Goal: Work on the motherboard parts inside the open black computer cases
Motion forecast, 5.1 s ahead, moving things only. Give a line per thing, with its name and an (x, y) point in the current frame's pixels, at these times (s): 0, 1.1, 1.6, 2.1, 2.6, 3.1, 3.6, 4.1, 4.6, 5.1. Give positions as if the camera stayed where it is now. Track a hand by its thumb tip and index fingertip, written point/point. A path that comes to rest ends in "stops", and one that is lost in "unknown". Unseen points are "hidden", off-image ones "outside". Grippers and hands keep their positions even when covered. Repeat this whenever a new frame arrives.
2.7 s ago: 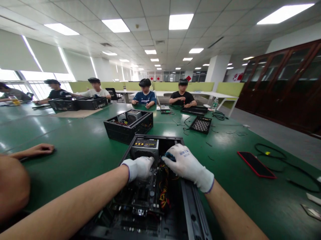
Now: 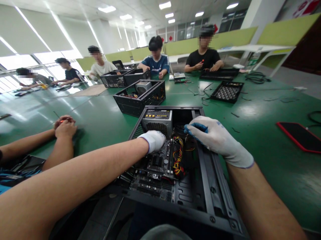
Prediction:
open black computer case: (171, 163) (160, 158) (138, 151) (93, 136) (64, 126) stops
open black computer case with graphics card: (140, 97) (140, 97) (140, 97) (140, 97) (137, 100) (140, 103) (152, 127) (163, 147) (166, 154) (170, 159)
round black CPU cooler fan: hidden hidden hidden hidden hidden hidden hidden (117, 150) (117, 150) (134, 150)
left hand: (160, 149)/(162, 144) (172, 142)/(169, 140) (66, 128)/(85, 128) (75, 144)/(92, 142) (135, 163)/(137, 162) (133, 162)/(135, 160) (134, 163)/(132, 168) (144, 169)/(134, 176) (143, 184)/(132, 195) (144, 184)/(135, 193)
right hand: (186, 127)/(188, 132) (204, 137)/(209, 124) (172, 137)/(177, 119) unknown

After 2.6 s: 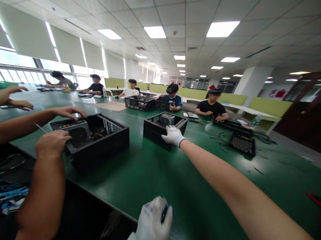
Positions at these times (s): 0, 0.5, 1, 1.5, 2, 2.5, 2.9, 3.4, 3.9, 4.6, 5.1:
open black computer case with graphics card: (164, 130) (166, 133) (184, 164) (212, 197) (217, 207) (229, 218) stops
round black CPU cooler fan: hidden hidden hidden (229, 204) (229, 204) (210, 199) (200, 196) (225, 189) (230, 181) (225, 174) (224, 173)
left hand: (167, 208)/(167, 207) (165, 206)/(166, 202) (180, 211)/(176, 218) (220, 230)/(207, 238) outside outside outside outside outside outside outside
right hand: (162, 135)/(164, 129) (168, 137)/(171, 134) (205, 189)/(209, 181) outside outside (203, 204)/(205, 198) (187, 200)/(189, 197) (213, 188)/(215, 190) (219, 180)/(220, 178) (213, 175)/(215, 165) (212, 175)/(213, 163)

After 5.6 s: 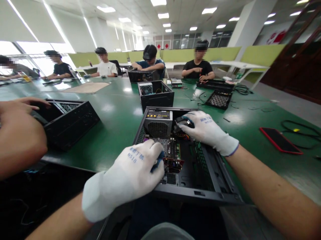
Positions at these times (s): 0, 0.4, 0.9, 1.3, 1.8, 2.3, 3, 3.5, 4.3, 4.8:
open black computer case with graphics card: (178, 155) (178, 155) (178, 155) (178, 155) (178, 155) (178, 155) (178, 155) (178, 155) (170, 155) (151, 147)
left hand: (160, 158)/(159, 158) (163, 145)/(165, 139) (157, 149)/(163, 140) (160, 147)/(163, 143) (161, 148)/(163, 143) (159, 148)/(163, 143) (159, 149)/(162, 142) (160, 151)/(163, 143) (176, 139)/(170, 139) (157, 180)/(151, 181)
right hand: (180, 126)/(182, 121) (179, 127)/(182, 117) (179, 128)/(181, 118) (179, 129)/(180, 119) (179, 129)/(180, 119) (179, 129)/(180, 119) (178, 129)/(180, 120) (178, 129)/(180, 120) (206, 135)/(204, 124) (186, 135)/(183, 122)

